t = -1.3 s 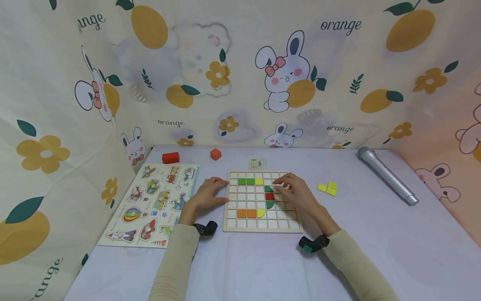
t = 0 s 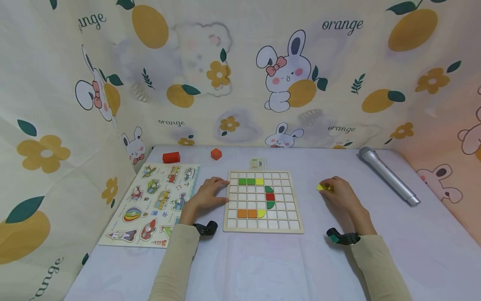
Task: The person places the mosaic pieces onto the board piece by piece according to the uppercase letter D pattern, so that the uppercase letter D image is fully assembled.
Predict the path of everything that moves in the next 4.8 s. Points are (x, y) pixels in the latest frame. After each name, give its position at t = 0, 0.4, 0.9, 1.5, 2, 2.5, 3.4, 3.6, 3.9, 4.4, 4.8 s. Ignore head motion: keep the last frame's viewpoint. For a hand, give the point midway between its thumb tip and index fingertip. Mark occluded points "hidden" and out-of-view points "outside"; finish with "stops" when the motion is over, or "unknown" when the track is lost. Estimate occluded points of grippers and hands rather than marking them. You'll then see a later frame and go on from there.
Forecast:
yellow square mosaic tile: (320, 187) (294, 187) (252, 201) (241, 205) stops
yellow square mosaic tile: (334, 186) (334, 186) (334, 186) (334, 186) (334, 186) (334, 186) (333, 185) (332, 184) (322, 180) (272, 188) (246, 196)
right hand: (325, 188) (298, 187) (255, 201) (246, 206) (257, 195) (307, 179) (336, 183) (335, 184) (326, 181) (276, 187) (251, 196)

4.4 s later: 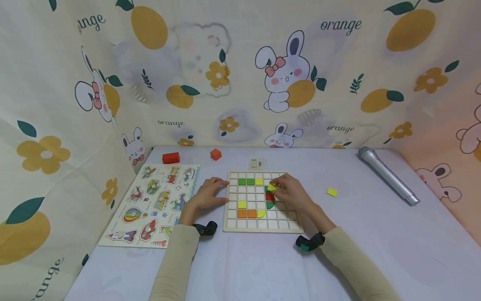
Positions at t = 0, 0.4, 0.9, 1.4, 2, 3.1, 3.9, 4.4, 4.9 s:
yellow square mosaic tile: (271, 188) (246, 196) (241, 197) stops
yellow square mosaic tile: (332, 192) (332, 192) (332, 192) (332, 192) (332, 192) (332, 192) (332, 192) (314, 187) (270, 185)
right hand: (275, 187) (250, 196) (246, 197) (247, 197) (253, 192) (331, 187) (337, 194) (318, 188) (274, 186)

